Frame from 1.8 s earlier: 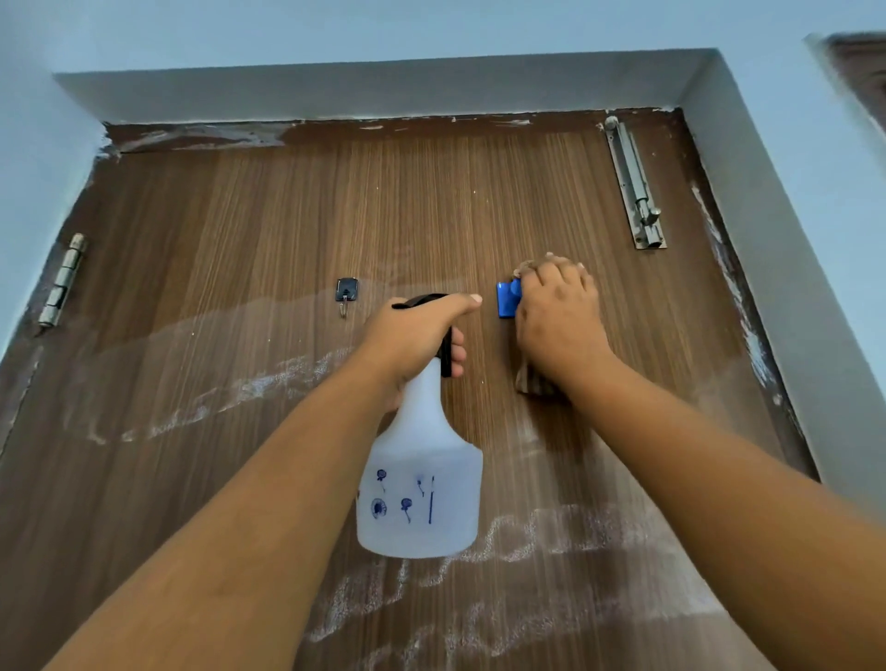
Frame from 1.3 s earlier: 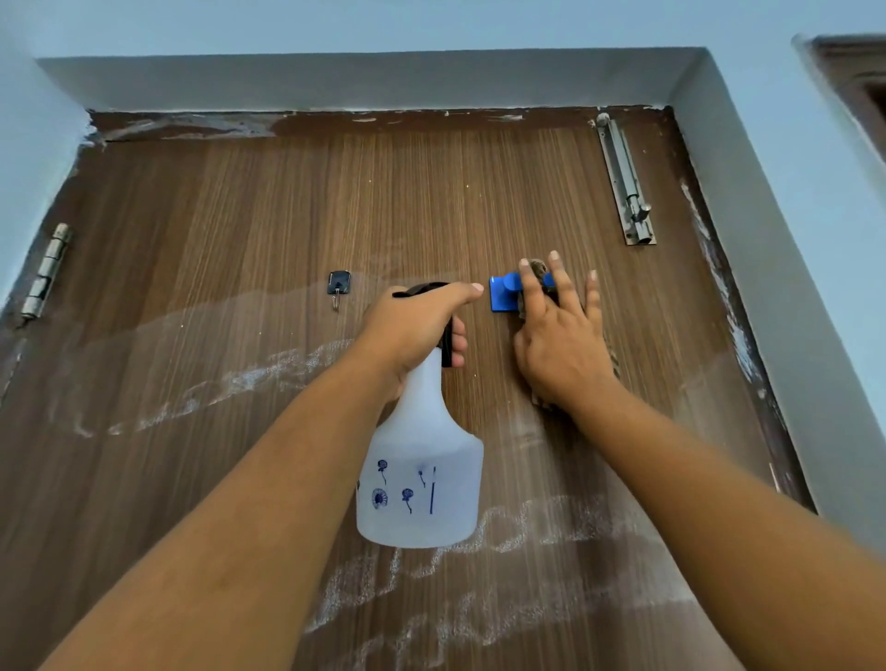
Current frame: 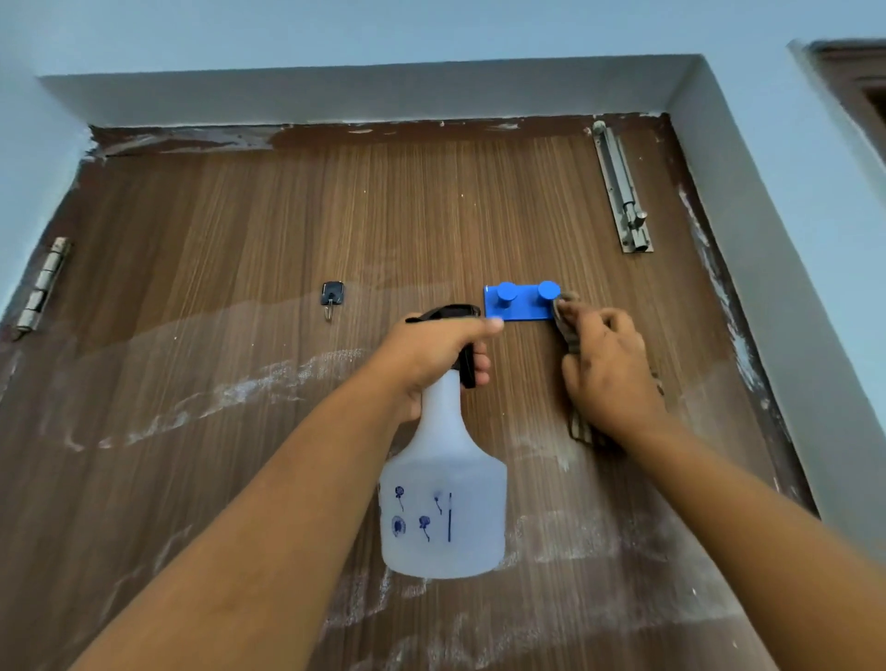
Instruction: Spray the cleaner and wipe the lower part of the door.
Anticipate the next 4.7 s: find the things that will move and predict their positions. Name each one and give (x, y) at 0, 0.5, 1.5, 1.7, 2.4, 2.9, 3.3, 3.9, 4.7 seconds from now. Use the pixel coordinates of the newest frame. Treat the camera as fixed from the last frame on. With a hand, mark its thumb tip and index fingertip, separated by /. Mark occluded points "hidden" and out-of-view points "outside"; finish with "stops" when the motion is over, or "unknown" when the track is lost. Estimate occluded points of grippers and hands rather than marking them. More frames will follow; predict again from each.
white spray bottle with black trigger: (443, 461) (419, 442) (439, 474) (438, 470) (434, 472) (439, 468) (432, 469) (435, 468) (440, 466)
brown striped cloth: (592, 376) (598, 347) (547, 278) (523, 317) (568, 350) (606, 368) (579, 343) (602, 336) (520, 302)
left hand: (500, 327)/(488, 342) (487, 321)/(469, 344) (478, 355)/(469, 372) (467, 364)/(466, 378) stops
right hand: (572, 356)/(567, 304) (594, 316)/(589, 268) (513, 239)/(513, 233) (478, 284)/(481, 281) (529, 336)/(521, 313) (597, 298)/(594, 302) (532, 300)/(536, 288) (553, 306)/(543, 293) (482, 262)/(503, 236)

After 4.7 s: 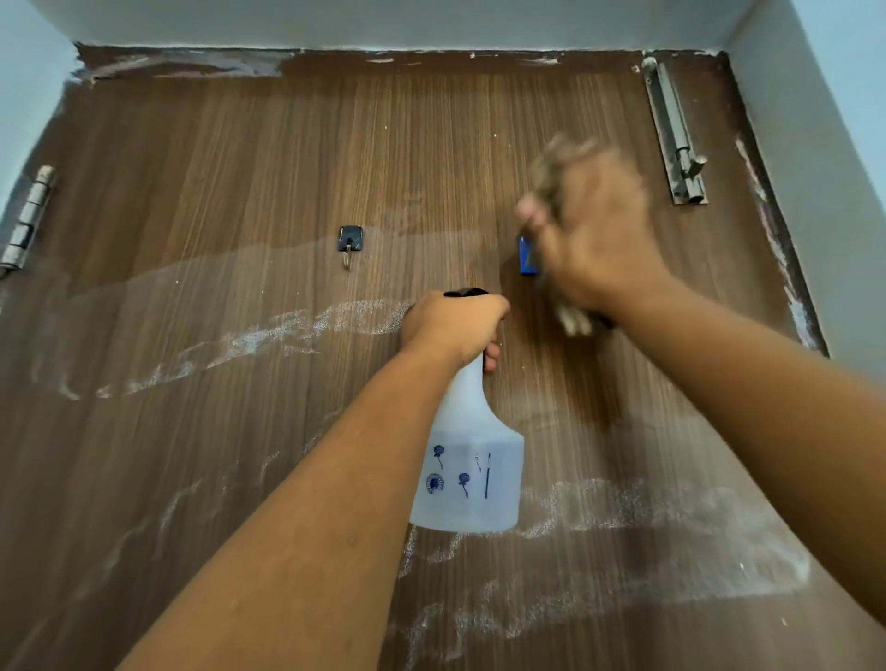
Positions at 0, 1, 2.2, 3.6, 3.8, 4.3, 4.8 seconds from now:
white spray bottle with black trigger: (468, 426) (524, 485) (387, 548) (186, 434) (193, 429) (231, 419) (213, 398)
brown striped cloth: (565, 249) (661, 370) (661, 364) (350, 420) (448, 296) (409, 327) (450, 309)
left hand: (501, 315)/(504, 330) (576, 340)/(564, 359) (481, 353)/(444, 365) (282, 275)/(273, 305) (283, 265)/(275, 293) (304, 268)/(299, 290) (290, 265)/(275, 285)
right hand: (526, 200)/(549, 173) (633, 331)/(647, 304) (618, 330)/(661, 282) (299, 413)/(289, 362) (426, 267)/(421, 232) (370, 297)/(368, 253) (433, 273)/(448, 236)

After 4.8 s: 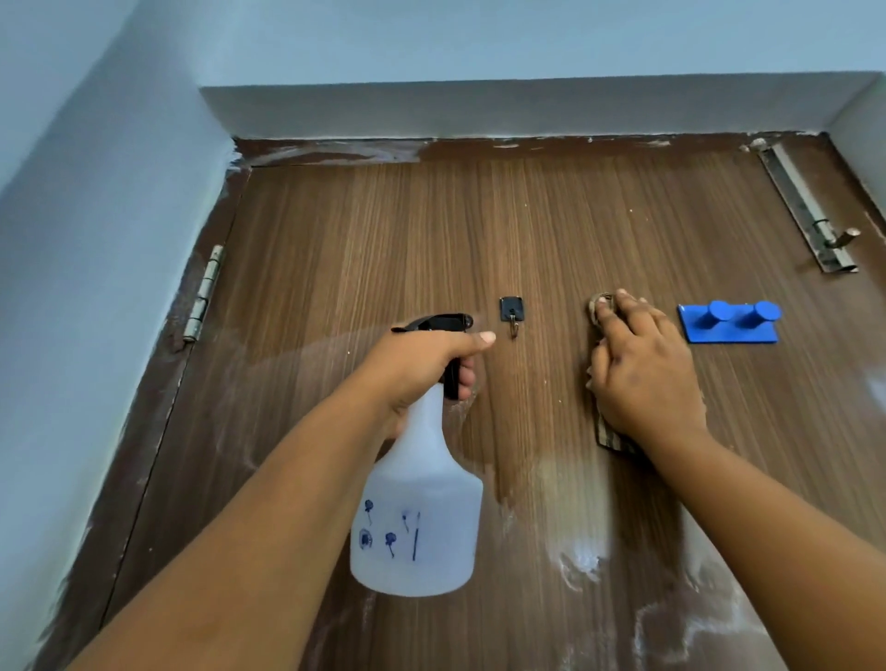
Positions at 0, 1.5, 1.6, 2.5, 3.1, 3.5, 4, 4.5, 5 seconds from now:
white spray bottle with black trigger: (419, 473) (427, 449) (431, 446) (384, 450) (405, 425) (412, 455) (400, 450) (402, 452) (410, 445)
brown striped cloth: (617, 376) (589, 358) (578, 350) (473, 490) (598, 396) (548, 334) (525, 429) (527, 373) (556, 360)
left hand: (491, 338)/(475, 358) (466, 321)/(466, 343) (467, 318)/(467, 345) (457, 326)/(446, 347) (476, 306)/(459, 326) (446, 321)/(446, 337) (429, 307)/(431, 330) (438, 313)/(441, 333) (437, 305)/(444, 338)
right hand: (603, 342)/(606, 304) (548, 330)/(518, 298) (536, 320)/(508, 289) (420, 463)/(427, 407) (589, 358)/(593, 315) (547, 287)/(537, 245) (503, 396)/(486, 355) (496, 330)/(499, 317) (513, 300)/(528, 305)

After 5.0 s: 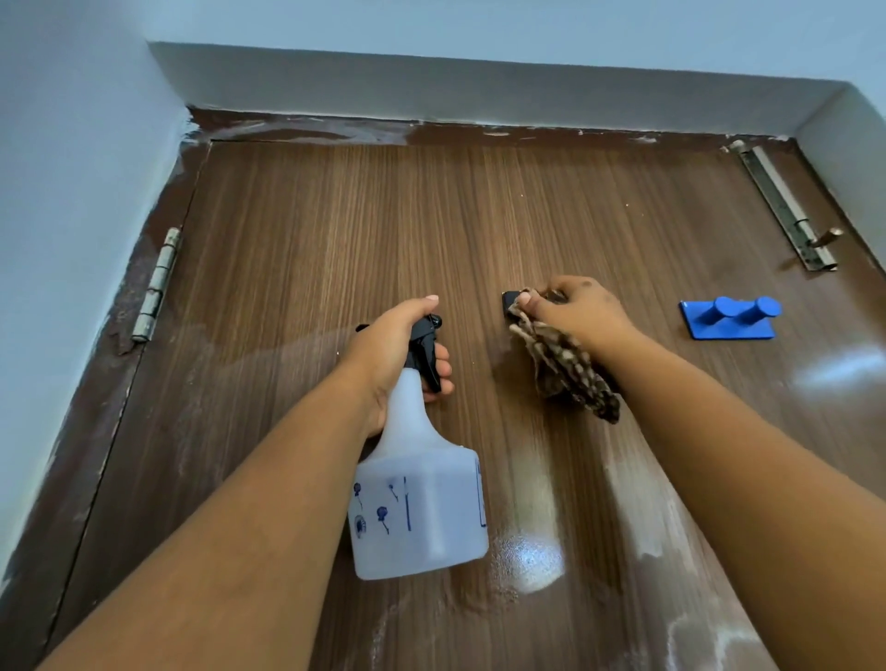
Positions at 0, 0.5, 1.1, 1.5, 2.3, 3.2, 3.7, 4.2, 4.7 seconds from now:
white spray bottle with black trigger: (413, 457) (417, 453) (419, 455) (419, 455) (421, 455) (420, 533) (339, 578) (265, 591) (149, 619)
brown striped cloth: (562, 360) (549, 417) (544, 365) (544, 379) (545, 353) (604, 430) (622, 440) (522, 474) (454, 340)
left hand: (441, 300)/(446, 337) (440, 299)/(445, 335) (440, 302)/(446, 332) (441, 301)/(447, 330) (439, 302)/(446, 328) (470, 356)/(463, 395) (429, 394)/(415, 409) (384, 349)/(358, 396) (316, 397)/(282, 417)
right hand: (519, 297)/(530, 301) (518, 368)/(507, 348) (528, 310)/(518, 292) (513, 341)/(497, 319) (509, 301)/(494, 292) (595, 402)/(601, 357) (612, 409)/(633, 356) (485, 451)/(498, 378) (423, 322)/(434, 256)

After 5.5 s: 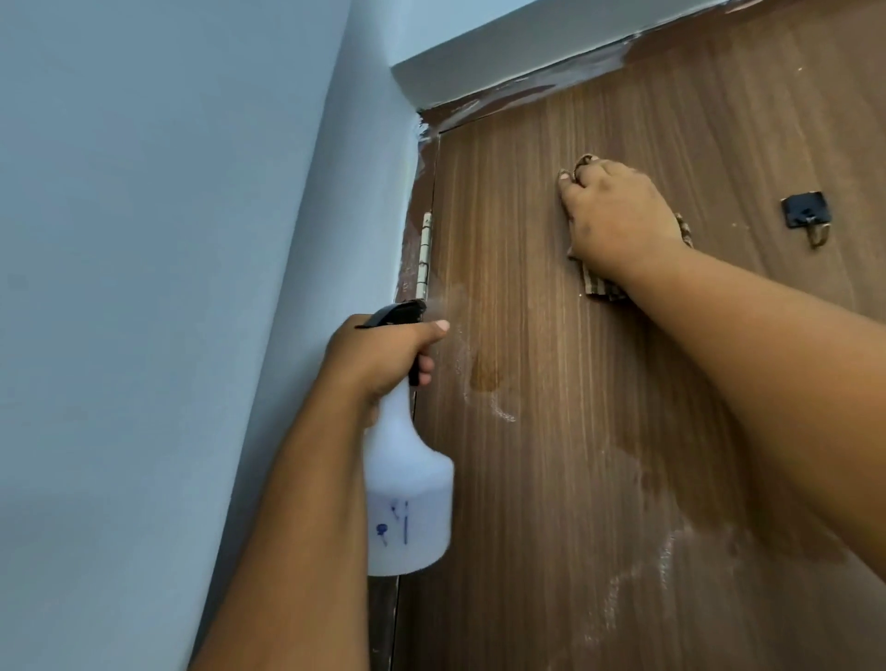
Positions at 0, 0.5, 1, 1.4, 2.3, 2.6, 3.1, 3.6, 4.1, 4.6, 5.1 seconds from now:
white spray bottle with black trigger: (399, 457) (407, 453) (406, 504) (386, 619) outside outside outside outside outside outside outside
brown striped cloth: (613, 238) (537, 225) (468, 287) (453, 419) (727, 499) (687, 474) (587, 384) (429, 529) (781, 456) (459, 499) (703, 515)
left hand: (442, 323)/(432, 335) (438, 305)/(432, 330) (435, 353)/(426, 374) (419, 417)/(398, 455) (559, 581)/(491, 657) (478, 538)/(458, 603) (410, 532)/(413, 596) (385, 526)/(398, 589) (436, 562)/(432, 602) (463, 611)/(447, 645) (419, 588)/(422, 635)
right hand: (574, 219)/(579, 178) (497, 193)/(497, 182) (432, 268)/(435, 260) (397, 398)/(405, 353) (676, 473)/(670, 392) (641, 427)/(641, 378) (544, 346)/(562, 303) (384, 512)/(383, 453) (770, 414)/(805, 352) (420, 507)/(406, 437) (690, 479)/(731, 422)

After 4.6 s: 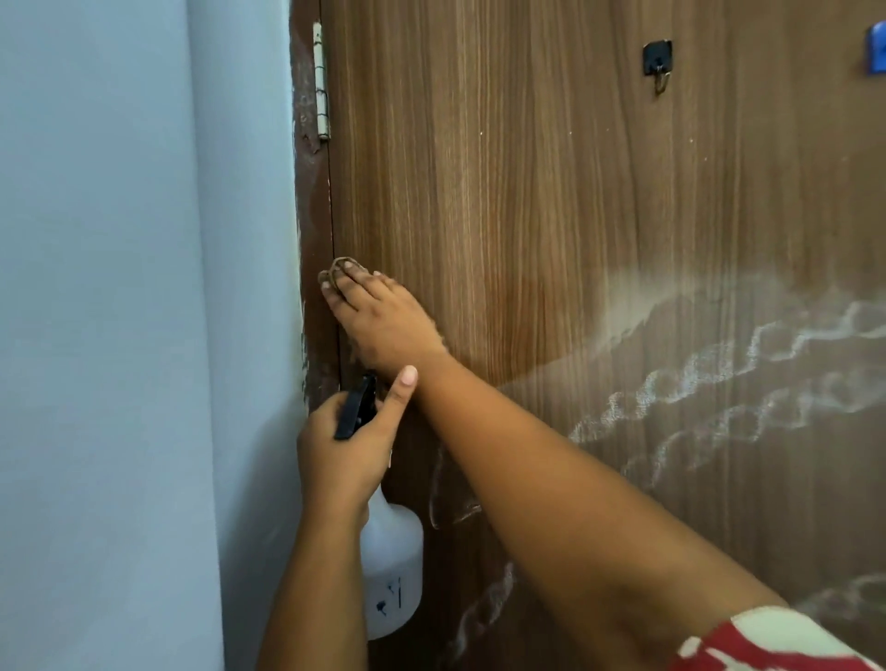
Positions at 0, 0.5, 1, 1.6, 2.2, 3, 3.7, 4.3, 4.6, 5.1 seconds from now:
white spray bottle with black trigger: (385, 523) (369, 521) (365, 543) (448, 533) (523, 521) (699, 560) (832, 563) (872, 550) outside outside
brown striped cloth: (383, 321) (557, 304) (420, 370) (501, 387) (563, 376) outside outside outside outside outside
left hand: (407, 371)/(391, 405) (372, 366)/(372, 403) (366, 383)/(367, 432) (468, 377)/(461, 416) (533, 364)/(525, 397) (753, 394)/(718, 428) (870, 380)/(813, 413) outside/(860, 400) outside outside
right hand: (351, 330)/(330, 275) (552, 281)/(582, 240) (394, 370)/(392, 311) (469, 368)/(461, 321) (529, 365)/(520, 320) outside/(884, 272) outside outside outside outside

